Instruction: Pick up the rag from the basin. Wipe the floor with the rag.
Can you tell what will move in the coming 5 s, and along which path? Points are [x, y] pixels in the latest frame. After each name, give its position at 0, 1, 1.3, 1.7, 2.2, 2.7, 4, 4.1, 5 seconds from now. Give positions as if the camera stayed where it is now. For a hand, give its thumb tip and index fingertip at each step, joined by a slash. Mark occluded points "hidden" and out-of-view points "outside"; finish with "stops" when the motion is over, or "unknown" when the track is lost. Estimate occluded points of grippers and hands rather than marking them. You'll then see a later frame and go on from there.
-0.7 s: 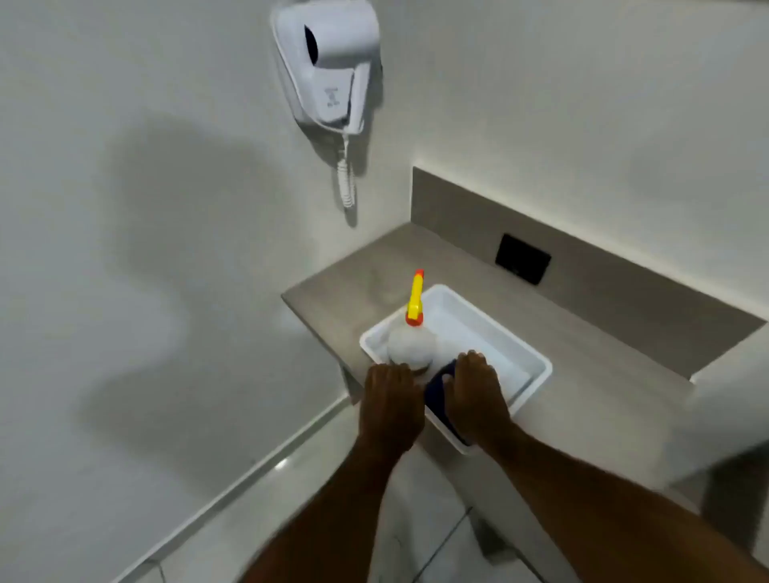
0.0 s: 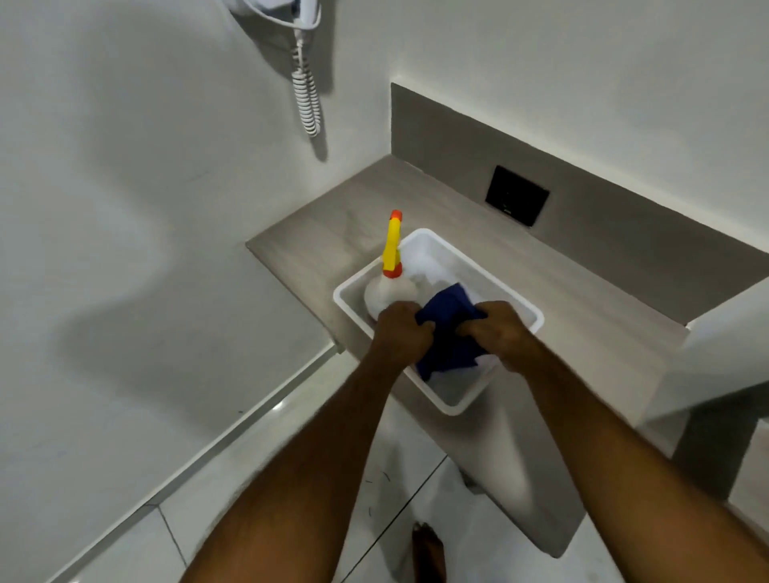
blue rag: [449, 328] [371, 498] [383, 496] [373, 460] [378, 498] [355, 505] [362, 442] [388, 434] [348, 554]
left hand: [432, 320]/[426, 320] [314, 539]/[291, 503] [327, 543]/[303, 503] [326, 543]/[299, 504] [326, 543]/[298, 504] [327, 542]/[298, 502] [327, 545]/[299, 503] [328, 543]/[299, 503] [321, 543]/[299, 503]
right hand: [458, 332]/[460, 324] [379, 503]/[380, 491] [386, 495]/[397, 475] [359, 473]/[367, 456] [365, 516]/[372, 494] [342, 533]/[341, 506] [358, 463]/[355, 445] [378, 450]/[382, 432] outside/[339, 566]

